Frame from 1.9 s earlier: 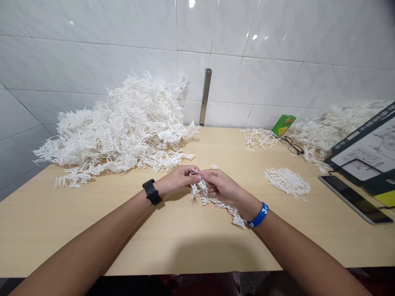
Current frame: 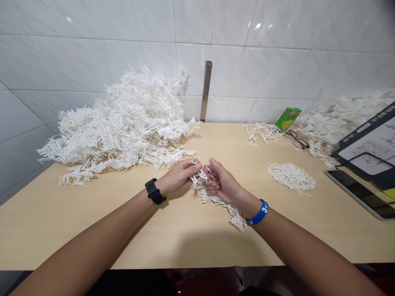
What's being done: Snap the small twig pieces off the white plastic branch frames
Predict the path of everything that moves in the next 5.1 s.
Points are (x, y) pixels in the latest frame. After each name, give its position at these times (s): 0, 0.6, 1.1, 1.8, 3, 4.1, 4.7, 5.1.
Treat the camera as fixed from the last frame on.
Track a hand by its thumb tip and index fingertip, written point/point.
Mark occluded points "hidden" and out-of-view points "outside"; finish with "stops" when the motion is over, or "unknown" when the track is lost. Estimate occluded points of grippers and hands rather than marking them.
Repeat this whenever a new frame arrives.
white plastic branch frame: (213, 197) (212, 198) (212, 199) (214, 202) (213, 201) (212, 204) (211, 205) (209, 199)
left hand: (204, 166)/(200, 173) (201, 165)/(197, 171) (204, 164)/(199, 173) (204, 167)/(201, 172) (203, 162)/(200, 174) (201, 158)/(194, 164) (204, 161)/(199, 174) (186, 147)/(179, 163)
right hand: (208, 159)/(209, 177) (206, 168)/(213, 179) (205, 161)/(207, 177) (203, 172)/(213, 185) (203, 166)/(208, 180) (209, 162)/(210, 177) (206, 164)/(212, 179) (221, 154)/(228, 172)

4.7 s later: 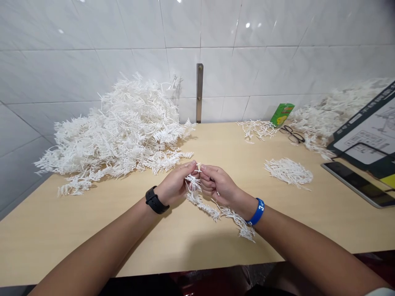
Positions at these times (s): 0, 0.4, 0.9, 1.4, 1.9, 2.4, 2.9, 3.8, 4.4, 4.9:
white plastic branch frame: (210, 206) (207, 201) (196, 203) (196, 210) (197, 202) (189, 203) (192, 210) (196, 212) stops
left hand: (200, 163)/(196, 177) (182, 150)/(175, 167) (187, 153)/(186, 162) (185, 152)/(190, 157) (193, 163)/(192, 154) (197, 167)/(196, 173) (205, 183)/(196, 187) (197, 167)/(194, 179) (194, 163)/(182, 174) (200, 169)/(197, 181)
right hand: (202, 166)/(210, 180) (216, 155)/(224, 172) (272, 153)/(275, 159) (184, 172)/(188, 179) (205, 156)/(208, 168) (202, 163)/(207, 173) (197, 172)/(211, 183) (203, 168)/(200, 172) (205, 167)/(212, 175) (195, 170)/(204, 181)

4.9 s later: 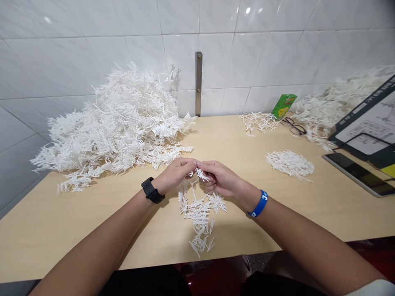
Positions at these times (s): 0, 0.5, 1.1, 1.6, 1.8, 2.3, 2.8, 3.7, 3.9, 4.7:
white plastic branch frame: (200, 207) (200, 209) (200, 210) (202, 217) (195, 213) (194, 214) (200, 222) (194, 217) (175, 204) (178, 203)
left hand: (201, 163)/(199, 175) (195, 157)/(184, 169) (201, 164)/(194, 174) unknown
right hand: (197, 163)/(206, 175) (204, 166)/(212, 175) (198, 166)/(207, 177) (203, 169)/(215, 179) (204, 166)/(211, 176) (198, 166)/(206, 180) (204, 173)/(216, 189) (200, 168)/(211, 182) (207, 164)/(220, 178) (257, 145)/(265, 153)

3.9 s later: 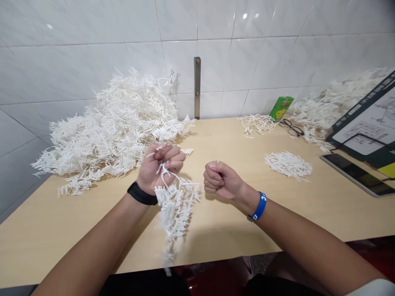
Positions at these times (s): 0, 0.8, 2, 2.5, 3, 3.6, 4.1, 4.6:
white plastic branch frame: (175, 206) (178, 205) (200, 173) (197, 175) (193, 177) (194, 180) (191, 181) (186, 178)
left hand: (174, 145)/(159, 161) (181, 148)/(175, 162) (191, 162)/(198, 167) (197, 162)/(194, 154) (192, 159)/(190, 152) (194, 160)/(195, 160) unknown
right hand: (206, 167)/(219, 180) (255, 147)/(263, 154) (206, 155)/(209, 155) (199, 159)/(204, 158) (202, 157)/(199, 162) (200, 160)/(201, 161) (204, 161)/(207, 167) (203, 157)/(206, 169)

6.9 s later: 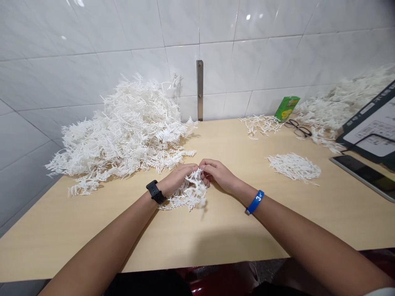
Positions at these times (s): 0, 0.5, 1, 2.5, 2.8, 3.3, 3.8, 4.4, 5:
left hand: (201, 169)/(203, 178) (199, 171)/(198, 177) (198, 169)/(194, 175) (201, 165)/(201, 175) (203, 167)/(204, 177) (197, 161)/(192, 174) (202, 165)/(199, 176) (198, 160)/(193, 172) (201, 164)/(194, 174)
right hand: (199, 168)/(202, 173) (200, 169)/(207, 177) (202, 168)/(211, 177) (202, 162)/(204, 174) (196, 169)/(203, 178) (206, 170)/(215, 174) (195, 168)/(205, 180) (204, 163)/(205, 172) (198, 170)/(208, 178)

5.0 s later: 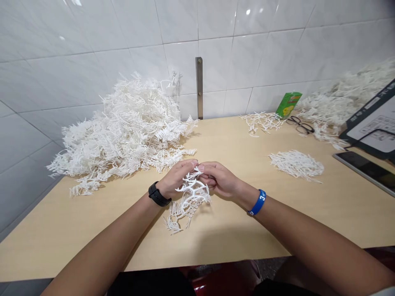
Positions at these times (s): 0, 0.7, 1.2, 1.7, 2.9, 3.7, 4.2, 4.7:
white plastic branch frame: (189, 197) (190, 193) (183, 182) (172, 177) (187, 182) (190, 187) (186, 185) (188, 189)
left hand: (201, 163)/(194, 173) (199, 159)/(195, 170) (180, 148)/(169, 161) (171, 145)/(161, 157) (194, 158)/(188, 169) (201, 168)/(202, 160) (199, 164)/(198, 168) (200, 164)/(196, 169)
right hand: (198, 169)/(209, 177) (195, 167)/(203, 178) (209, 158)/(218, 167) (210, 158)/(209, 163) (196, 163)/(196, 173) (203, 162)/(204, 166) (208, 158)/(208, 160) (195, 172)/(198, 171)

